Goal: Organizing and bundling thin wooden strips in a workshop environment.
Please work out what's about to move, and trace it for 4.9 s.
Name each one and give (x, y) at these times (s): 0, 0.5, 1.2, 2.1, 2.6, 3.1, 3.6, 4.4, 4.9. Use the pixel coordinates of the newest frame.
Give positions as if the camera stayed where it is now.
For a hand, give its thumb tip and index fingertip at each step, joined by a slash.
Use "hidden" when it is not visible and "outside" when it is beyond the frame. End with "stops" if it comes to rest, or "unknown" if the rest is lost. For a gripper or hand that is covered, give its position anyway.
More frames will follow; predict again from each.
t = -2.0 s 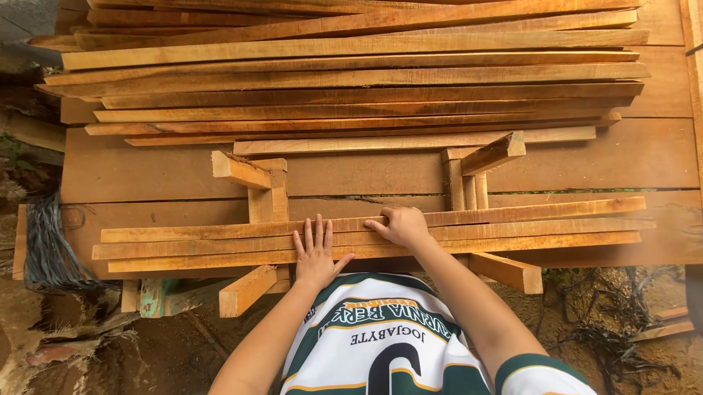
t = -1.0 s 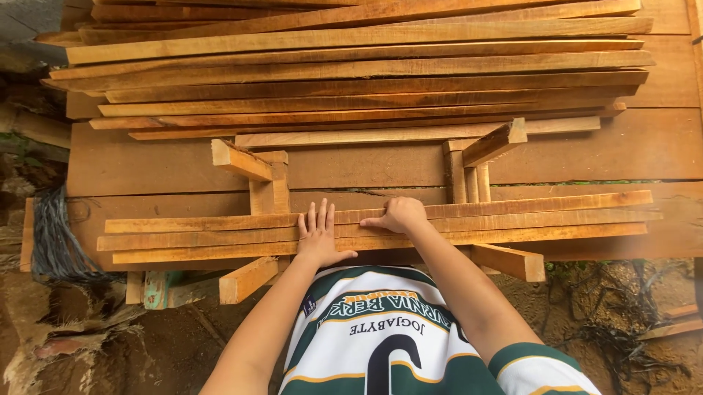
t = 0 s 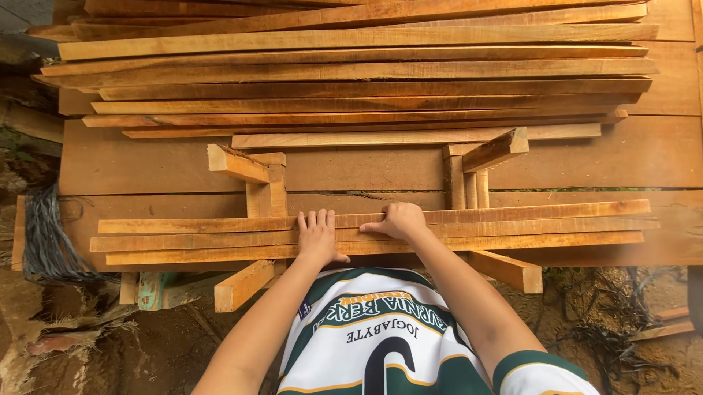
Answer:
short orange-brown wooden strip: (375, 219) (374, 221) (369, 220) (374, 214) (376, 217) (372, 220) (368, 216) (375, 203) (375, 203)
left hand: (344, 260)/(330, 213) (343, 260)/(330, 213) (341, 261)/(335, 211) (345, 260)/(337, 212) (342, 259)/(337, 212) (340, 261)/(335, 211) (340, 255)/(334, 207) (373, 221)/(344, 211) (331, 53)/(307, 21)
right hand: (360, 230)/(387, 222) (359, 232)/(386, 223) (366, 231)/(381, 217) (375, 222)/(386, 209) (372, 218)/(387, 213) (362, 236)/(386, 220) (361, 221)/(385, 216) (365, 193)/(381, 196) (402, 51)/(427, 13)

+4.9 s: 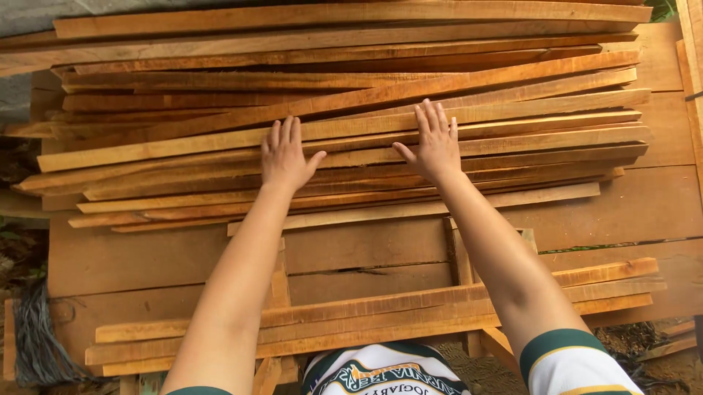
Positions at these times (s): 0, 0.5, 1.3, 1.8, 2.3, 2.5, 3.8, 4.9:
bunch of grey and orange wooden strips: (346, 27) (346, 27) (347, 28) (347, 24) (353, 49) (357, 86) (351, 135) (351, 135)
long pale wooden strip: hidden hidden hidden outside outside outside outside (351, 375)
left hand: (322, 153)/(296, 122) (307, 131)/(290, 126) (278, 38)/outside (278, 40)/(264, 8) (275, 74)/(258, 34) (269, 105)/(266, 76) (275, 18)/(259, 1) (355, 300)/(316, 288)
right hand: (394, 146)/(417, 108) (391, 122)/(410, 117) (433, 1)/outside (423, 36)/(433, 6) (449, 64)/(446, 24) (457, 100)/(452, 58) (421, 12)/outside (387, 297)/(412, 272)

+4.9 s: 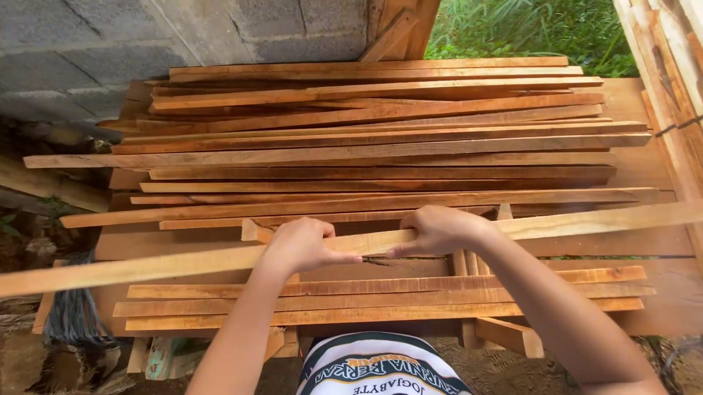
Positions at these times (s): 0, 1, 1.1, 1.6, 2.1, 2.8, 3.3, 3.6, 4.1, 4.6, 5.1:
long pale wooden strip: (362, 244) (361, 232) (364, 234) (362, 272) (364, 309) (368, 322) (370, 329) (372, 326) (373, 323) stops
left hand: (362, 260)/(325, 255) (347, 258)/(340, 251) (349, 252)/(341, 252) (348, 280)/(341, 266) (345, 310)/(340, 292) (338, 318)/(337, 298) (339, 320)/(338, 298) (338, 318)/(338, 300) (343, 317)/(340, 304) (347, 319)/(347, 297) (342, 318)/(344, 299)
right hand: (391, 258)/(415, 247) (366, 255)/(382, 251) (367, 253)/(381, 253) (370, 279)/(382, 266) (379, 310)/(380, 289) (385, 317)/(382, 297) (396, 319)/(393, 300) (392, 316)/(391, 298) (390, 316)/(395, 305) (388, 315)/(390, 305) (388, 316)/(385, 298)

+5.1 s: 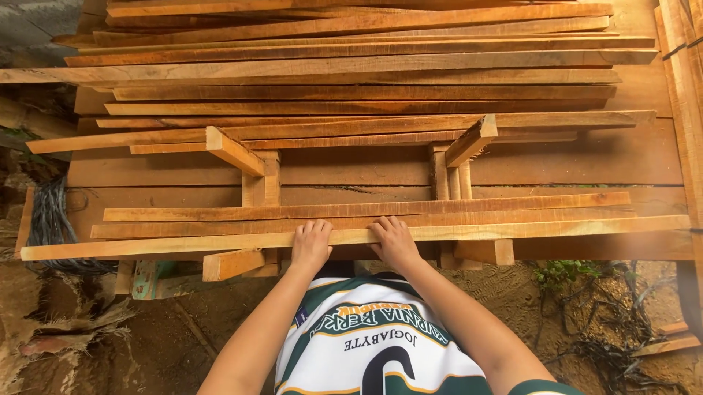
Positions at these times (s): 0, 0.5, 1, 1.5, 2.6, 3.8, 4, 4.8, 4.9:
long pale wooden strip: (355, 236) (339, 234) stops
right hand: (373, 246)/(370, 228) (373, 244)/(376, 227) (381, 244)/(384, 230) (379, 247)/(379, 228) (349, 214)/(369, 212) (383, 246)/(382, 227) (375, 245)/(381, 226) (380, 248)/(383, 227) (381, 248)/(383, 230)

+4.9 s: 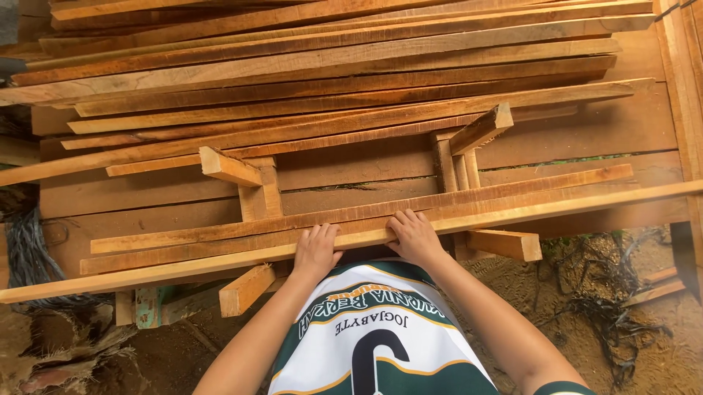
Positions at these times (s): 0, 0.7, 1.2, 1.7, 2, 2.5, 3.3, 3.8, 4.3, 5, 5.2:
long pale wooden strip: (351, 240) (355, 238) (354, 238) (353, 239) (359, 235) (365, 236) (359, 239) stops
long orange wooden strip: (319, 126) (319, 126) (319, 126) (319, 126) (319, 126) (319, 126) (332, 116) (334, 127) (349, 90) (342, 204) (337, 218)
left hand: (339, 253)/(337, 233) (338, 253)/(339, 234) (336, 253)/(339, 234) (340, 254)/(338, 235) (349, 246)/(347, 229) (360, 236)/(356, 231) (316, 127)/(301, 116) (309, 135)/(301, 127) (311, 107)/(300, 92) (338, 221)/(337, 199) (339, 230)/(340, 212)
right hand: (392, 245)/(392, 226) (392, 246)/(391, 225) (393, 246)/(391, 226) (377, 240)/(383, 223) (365, 213)/(378, 199) (361, 213)/(378, 211) (366, 128)/(378, 101) (373, 135)/(376, 114) (389, 94)/(409, 82) (393, 213)/(402, 191) (392, 222)/(395, 202)

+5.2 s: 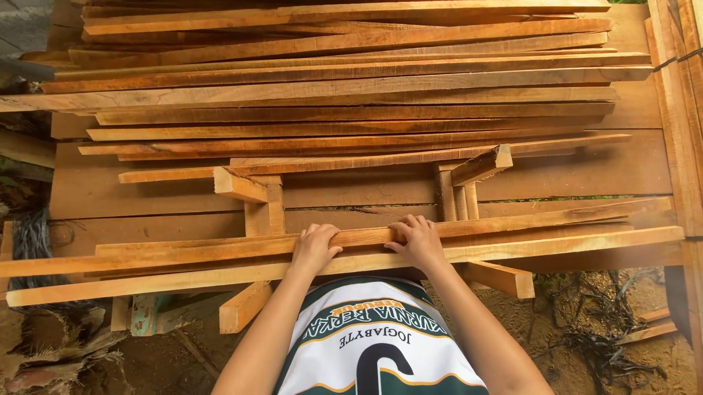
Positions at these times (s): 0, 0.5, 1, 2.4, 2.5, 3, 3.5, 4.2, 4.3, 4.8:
long orange wooden strip: (335, 239) (336, 249) (345, 249) (343, 247) (344, 246) (346, 247) (347, 246) (348, 208) (359, 204) (360, 192)
left hand: (336, 252)/(338, 233) (343, 262)/(339, 243) (340, 262)/(331, 229) (335, 272)/(337, 238) (335, 272)/(338, 238) (336, 271)/(339, 238) (346, 254)/(342, 241) (343, 215)/(343, 205) (341, 210)/(333, 195) (325, 109)/(310, 82)
right hand: (388, 246)/(392, 227) (386, 251)/(390, 239) (379, 255)/(393, 238) (372, 253)/(377, 233) (371, 251)/(377, 233) (364, 233)/(381, 227) (371, 248)/(376, 234) (366, 207)/(371, 204) (366, 203)/(372, 200) (382, 100)/(393, 65)

